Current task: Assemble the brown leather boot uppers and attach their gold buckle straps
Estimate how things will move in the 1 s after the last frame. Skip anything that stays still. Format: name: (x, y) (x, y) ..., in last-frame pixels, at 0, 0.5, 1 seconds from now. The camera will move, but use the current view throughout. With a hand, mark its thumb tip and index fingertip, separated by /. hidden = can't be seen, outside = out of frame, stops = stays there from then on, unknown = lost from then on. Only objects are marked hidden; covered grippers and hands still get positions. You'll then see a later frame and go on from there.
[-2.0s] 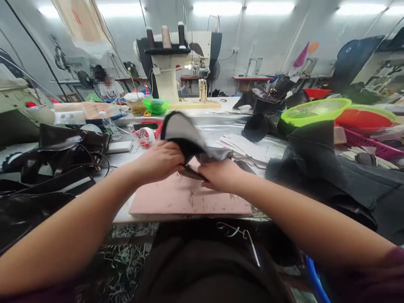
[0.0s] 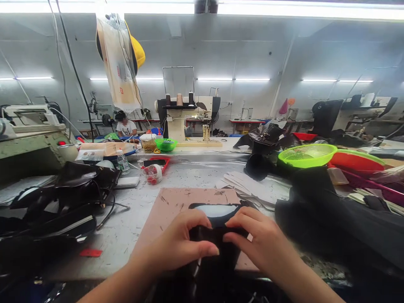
dark brown leather boot upper: (213, 231) (219, 245) (227, 256)
left hand: (219, 252)/(207, 239) (225, 263)/(207, 254) (228, 267)/(215, 260)
right hand: (225, 231)/(226, 232) (233, 249)/(237, 251) (234, 270)/(241, 266)

